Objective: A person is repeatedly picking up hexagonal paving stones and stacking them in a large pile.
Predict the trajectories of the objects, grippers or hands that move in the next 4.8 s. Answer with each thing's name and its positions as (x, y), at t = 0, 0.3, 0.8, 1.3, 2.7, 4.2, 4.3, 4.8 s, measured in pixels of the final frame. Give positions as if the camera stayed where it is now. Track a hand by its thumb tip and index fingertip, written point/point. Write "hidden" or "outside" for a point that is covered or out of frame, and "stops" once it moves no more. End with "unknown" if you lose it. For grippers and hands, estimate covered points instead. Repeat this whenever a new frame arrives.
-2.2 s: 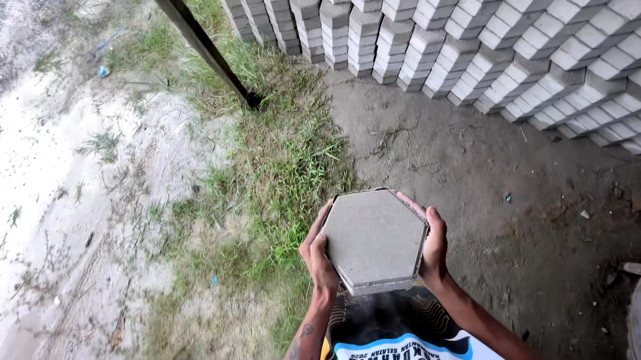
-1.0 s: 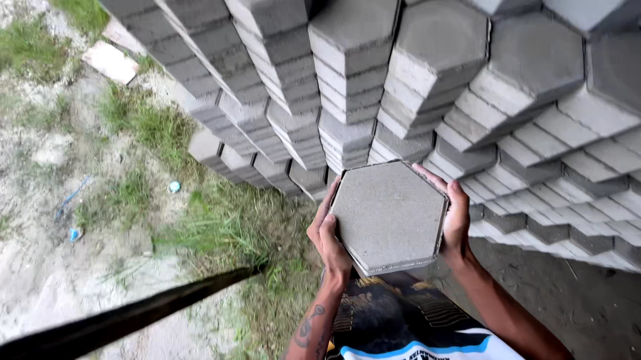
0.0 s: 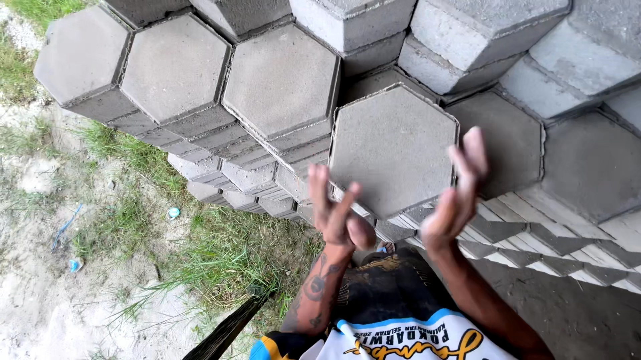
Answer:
light gray hexagonal paving stone: (394, 150) (391, 130) (396, 95) (395, 100) hidden hidden hidden hidden
left hand: (350, 216)/(360, 182) (387, 203)/(405, 174) (386, 163)/(405, 140) (388, 170)/(404, 141) outside outside outside outside
right hand: (458, 176)/(456, 137) (428, 172)/(412, 160) (433, 131)/(414, 128) (441, 134)/(422, 134) outside outside outside outside

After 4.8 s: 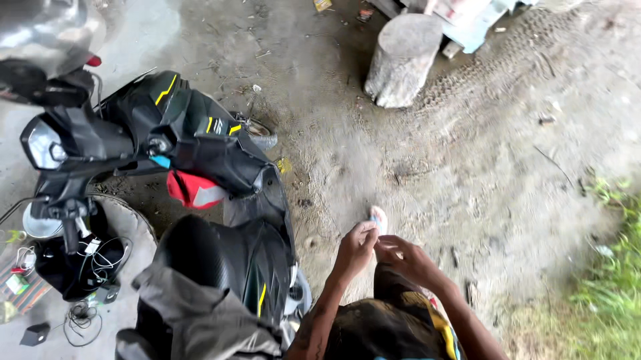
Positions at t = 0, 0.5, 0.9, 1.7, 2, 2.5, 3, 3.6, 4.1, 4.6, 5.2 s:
left hand: (376, 228)/(375, 225) (313, 69)/(314, 80) outside outside outside outside outside outside outside outside outside
right hand: (381, 251)/(375, 238) (325, 64)/(322, 67) outside outside outside outside outside outside outside outside outside

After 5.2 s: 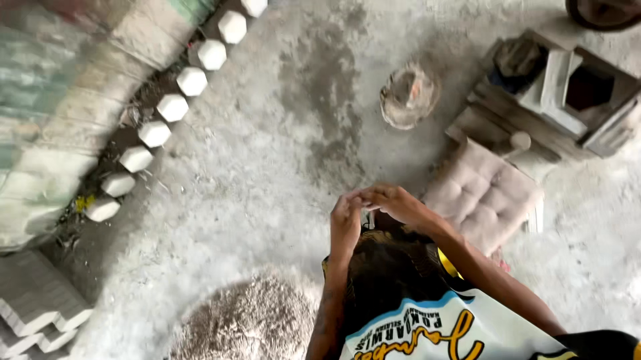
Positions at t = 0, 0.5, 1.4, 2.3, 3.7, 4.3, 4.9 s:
gray hexagonal paving stone: hidden hidden outside outside outside outside (330, 70)
left hand: (359, 192)/(359, 189) (303, 0)/(310, 11) outside outside outside outside (362, 99)/(356, 94)
right hand: (359, 191)/(357, 188) (312, 6)/(308, 16) outside outside outside outside (288, 84)/(307, 102)

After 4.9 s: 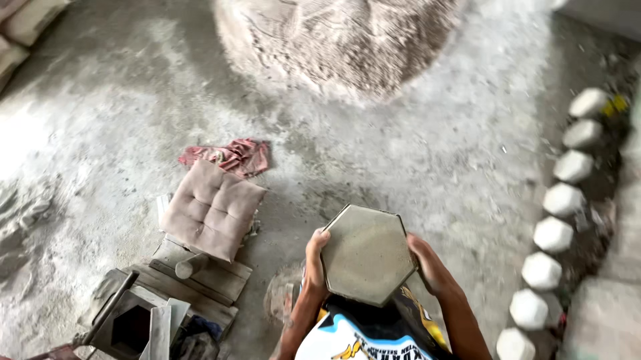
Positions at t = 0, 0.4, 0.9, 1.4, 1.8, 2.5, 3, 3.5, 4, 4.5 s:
gray hexagonal paving stone: (367, 254) (319, 111) outside outside outside outside outside outside outside outside
left hand: (326, 235)/(334, 242) (287, 126)/(291, 128) (182, 21)/(188, 26) outside outside outside outside outside outside outside
right hand: (413, 240)/(388, 236) (345, 115)/(341, 121) outside/(245, 7) outside outside outside outside outside outside outside

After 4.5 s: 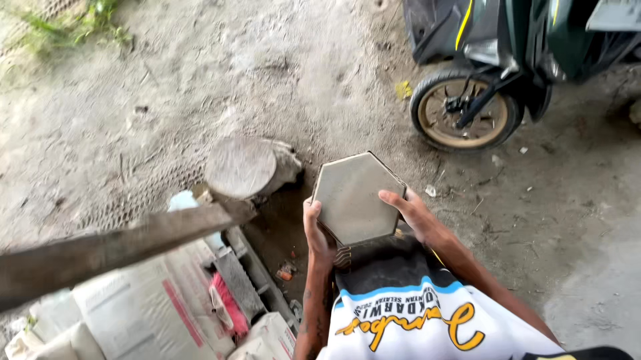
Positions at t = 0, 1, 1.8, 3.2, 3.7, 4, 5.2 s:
gray hexagonal paving stone: (358, 198) outside outside outside outside outside outside
left hand: (320, 197)/(327, 194) outside outside outside outside outside outside
right hand: (377, 191)/(394, 188) outside outside outside outside outside outside

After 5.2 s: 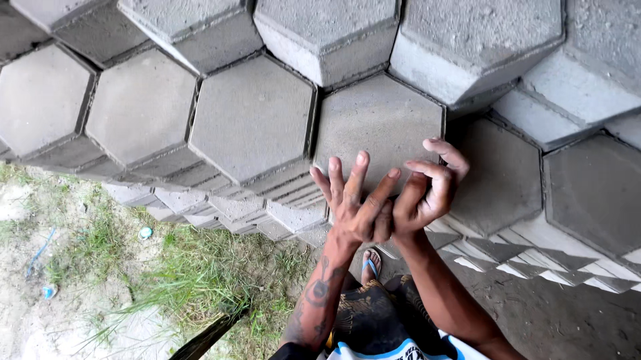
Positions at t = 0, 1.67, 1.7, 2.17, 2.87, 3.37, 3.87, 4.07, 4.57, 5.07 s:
left hand: (383, 205)/(402, 181) outside outside outside outside outside outside outside unknown
right hand: (404, 170)/(407, 176) outside outside outside outside outside outside outside unknown

